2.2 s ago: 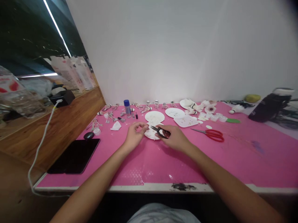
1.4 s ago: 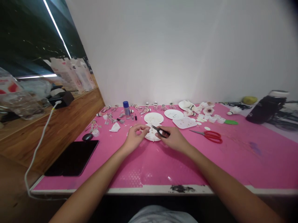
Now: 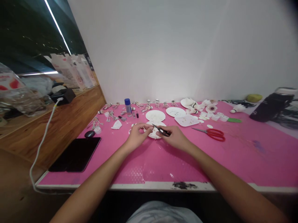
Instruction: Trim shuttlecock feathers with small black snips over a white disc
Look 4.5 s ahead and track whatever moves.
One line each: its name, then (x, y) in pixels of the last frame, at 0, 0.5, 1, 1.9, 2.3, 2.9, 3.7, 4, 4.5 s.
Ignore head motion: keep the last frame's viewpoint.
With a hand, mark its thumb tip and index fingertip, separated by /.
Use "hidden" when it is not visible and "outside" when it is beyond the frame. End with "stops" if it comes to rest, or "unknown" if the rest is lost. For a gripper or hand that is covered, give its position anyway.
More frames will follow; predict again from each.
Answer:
small black snips: (161, 130) (161, 130) (161, 131) (161, 131) (163, 132) (163, 132) (166, 129) (175, 122) (174, 123)
small white feather quill: (153, 126) (153, 126) (153, 126) (153, 126) (152, 126) (151, 125) (157, 129) (162, 122) (162, 123)
left hand: (153, 127)/(153, 129) (154, 127)/(154, 128) (154, 128)/(154, 129) (154, 127)/(153, 130) (153, 128)/(152, 129) (152, 125)/(150, 128) (158, 131)/(157, 132) (152, 125)/(151, 130) (154, 141)/(154, 142)
right hand: (157, 133)/(154, 128) (156, 133)/(153, 128) (156, 133)/(153, 129) (155, 133)/(154, 135) (156, 132)/(152, 137) (155, 132)/(153, 137) (154, 133)/(160, 131) (163, 122)/(170, 123) (163, 122)/(170, 123)

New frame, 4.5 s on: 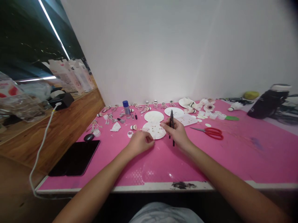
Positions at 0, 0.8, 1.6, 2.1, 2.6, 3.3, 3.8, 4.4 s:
small black snips: (171, 123) (170, 124) (165, 128) (164, 130) (164, 129) (166, 127) (165, 130) (164, 130)
small white feather quill: (160, 124) (159, 125) hidden hidden hidden (156, 129) (154, 129) (155, 131)
thin white feather quill: (154, 139) (155, 139) (154, 138) (154, 138) (152, 135) (148, 126) (151, 127) (153, 129)
left hand: (153, 142)/(153, 143) (154, 140)/(153, 144) (152, 140)/(151, 143) (152, 138)/(151, 142) (151, 136)/(150, 139) (148, 124)/(147, 129) (153, 127)/(152, 131) (154, 130)/(154, 134)
right hand: (160, 123)/(168, 123) (159, 124)/(166, 123) (163, 133)/(163, 130) (166, 135)/(164, 132) (165, 135)/(163, 131) (155, 129)/(164, 128) (154, 132)/(162, 130) (154, 134)/(161, 132)

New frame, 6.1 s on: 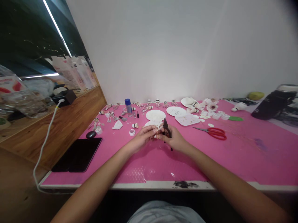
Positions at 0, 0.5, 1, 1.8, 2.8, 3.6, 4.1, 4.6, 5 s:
small black snips: (167, 130) (167, 129) (167, 130) (173, 130) (172, 131) (172, 127) (169, 130) stops
left hand: (157, 130)/(160, 132) (158, 129)/(160, 132) (159, 128)/(160, 132) (157, 125)/(156, 131) (158, 127)/(157, 128) (155, 126)/(155, 127) (158, 127)/(158, 130) stops
right hand: (155, 137)/(163, 132) (155, 136)/(164, 132) (158, 135)/(163, 131) (160, 127)/(170, 130) (161, 128)/(169, 131) (161, 127)/(168, 129) (160, 130)/(165, 130) stops

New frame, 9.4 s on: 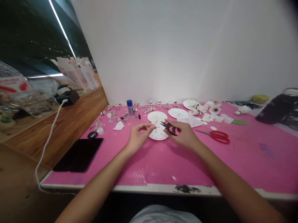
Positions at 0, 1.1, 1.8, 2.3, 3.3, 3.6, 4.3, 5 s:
small black snips: (169, 128) (167, 131) (168, 133) (168, 134) (168, 134) (168, 135) stops
thin white feather quill: (156, 126) (158, 129) (158, 131) (158, 132) (158, 132) (158, 132) (157, 134) (157, 135)
left hand: (155, 126)/(155, 127) (157, 130)/(157, 131) (158, 132)/(157, 133) (159, 134)/(158, 134) (158, 134)/(158, 136) (158, 136)/(158, 137) stops
right hand: (166, 130)/(163, 119) (165, 135)/(160, 125) (167, 137)/(160, 128) (167, 137)/(160, 130) (162, 139)/(158, 134) stops

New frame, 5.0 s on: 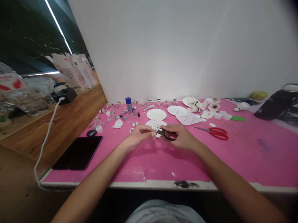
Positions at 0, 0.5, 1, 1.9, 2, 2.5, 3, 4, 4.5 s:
thin white feather quill: (156, 132) (156, 133) (156, 133) (156, 125) stops
left hand: (156, 134)/(156, 136) (156, 136)/(155, 137) (157, 135)/(156, 137) (155, 125)/(154, 126) stops
right hand: (161, 138)/(157, 130) (162, 140)/(156, 131) (163, 140)/(156, 131) (161, 132)/(159, 124) (161, 132)/(159, 125) (161, 133)/(158, 126) (160, 133)/(158, 126) (161, 134)/(159, 128) (161, 134)/(159, 130)

